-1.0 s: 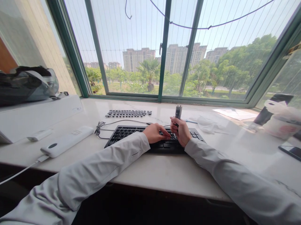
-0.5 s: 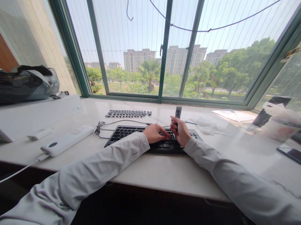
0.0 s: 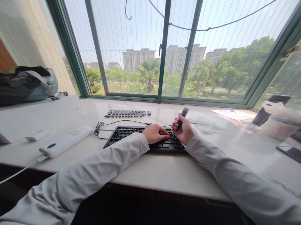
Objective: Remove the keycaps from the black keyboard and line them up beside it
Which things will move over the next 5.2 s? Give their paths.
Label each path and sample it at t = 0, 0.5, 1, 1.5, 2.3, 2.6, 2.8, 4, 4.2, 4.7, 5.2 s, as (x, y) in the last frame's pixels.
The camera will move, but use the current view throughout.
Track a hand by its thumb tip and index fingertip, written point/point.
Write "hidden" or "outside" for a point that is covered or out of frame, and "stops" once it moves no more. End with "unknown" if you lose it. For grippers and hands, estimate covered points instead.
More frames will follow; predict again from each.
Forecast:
dark metal multi-tool: (182, 119) (182, 119) (180, 119) (178, 118) (176, 119) (182, 116) (183, 116) (187, 113) (186, 113) (187, 113) (173, 127)
left hand: (170, 137)/(169, 136) (170, 137)/(169, 137) (172, 137)/(168, 137) (171, 139)/(171, 138) (171, 139)/(170, 138) (171, 139)/(171, 137) (171, 138)/(171, 137) (159, 135)/(172, 139) (157, 134)/(170, 140) (158, 135)/(171, 140) (155, 126)/(161, 132)
right hand: (179, 110)/(179, 121) (181, 109)/(179, 121) (177, 111)/(175, 122) (170, 117)/(175, 124) (167, 122)/(172, 129) (174, 115)/(178, 123) (176, 111)/(180, 120) (179, 109)/(183, 118) (179, 109)/(183, 118) (178, 109)/(182, 118) (169, 140)/(178, 134)

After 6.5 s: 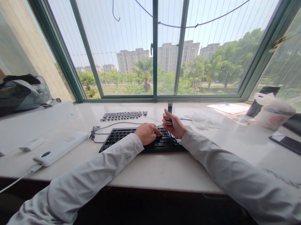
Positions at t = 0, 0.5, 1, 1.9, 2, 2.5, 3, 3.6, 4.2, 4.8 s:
dark metal multi-tool: (170, 113) (166, 114) (168, 114) (168, 114) (170, 115) (173, 116) (173, 115) (180, 117) (179, 116) (178, 114)
left hand: (154, 134)/(163, 136) (154, 135)/(163, 136) (154, 134)/(163, 136) (154, 134)/(162, 136) (154, 135)/(163, 136) (155, 135)/(163, 136) (161, 137)/(163, 136) (165, 137)/(166, 136) stops
right hand: (163, 109)/(169, 119) (159, 111)/(165, 121) (161, 110)/(167, 120) (162, 109)/(167, 120) (163, 110)/(168, 120) (165, 112)/(169, 121) (167, 110)/(171, 121) (171, 113)/(175, 122) unknown

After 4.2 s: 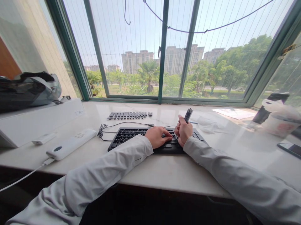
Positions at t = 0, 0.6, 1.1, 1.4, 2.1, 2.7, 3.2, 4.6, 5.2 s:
dark metal multi-tool: (187, 118) (186, 117) (181, 118) (185, 118) (180, 119) (187, 114) (176, 126) stops
left hand: (172, 138)/(172, 138) (172, 139)/(173, 138) (172, 139)/(173, 138) (172, 139)/(172, 138) (172, 139)/(172, 138) (173, 139)/(172, 137) (172, 138)/(171, 136) (169, 134)/(170, 133) (167, 130)/(168, 130)

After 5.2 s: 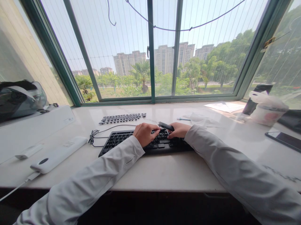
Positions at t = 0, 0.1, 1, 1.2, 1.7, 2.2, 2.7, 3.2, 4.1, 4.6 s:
dark metal multi-tool: (167, 127) (166, 127) (169, 125) (169, 126) (169, 128) (172, 121) (172, 121) (172, 121) (170, 123) (186, 127)
wide black keycap: hidden hidden hidden (165, 135) (165, 135) (165, 131) (164, 129) (165, 131) (164, 130) (177, 130)
left hand: (160, 130)/(161, 130) (160, 130)/(161, 130) (163, 134)/(165, 133) (163, 136)/(164, 134) (163, 138)/(164, 136) (163, 135)/(163, 130) (164, 131)/(164, 130) (164, 134)/(163, 132) (162, 133)/(164, 129) (163, 150)/(162, 139)
right hand: (168, 139)/(169, 136) (168, 139)/(168, 137) (165, 135)/(167, 134) (167, 136)/(167, 134) (170, 137)/(166, 135) (168, 135)/(165, 130) (168, 132)/(165, 129) (167, 132)/(165, 129) (165, 131)/(165, 132) (181, 130)/(183, 130)

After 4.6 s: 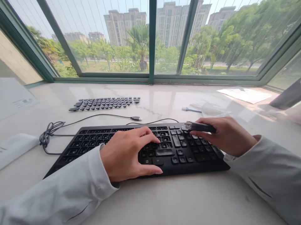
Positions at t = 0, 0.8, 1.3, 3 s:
dark metal multi-tool: (200, 128) (207, 137) (204, 119) (204, 132)
black keyboard: (140, 150) (140, 150) (143, 154) (146, 161)
wide black keycap: (185, 129) (190, 131) (191, 120) (186, 127)
left hand: (161, 168)/(160, 145) (149, 180)/(163, 154) (147, 188)/(158, 133) (143, 206)/(157, 133)
right hand: (192, 131)/(194, 131) (200, 132)/(191, 131) (196, 123)/(197, 121) (208, 130)/(191, 128)

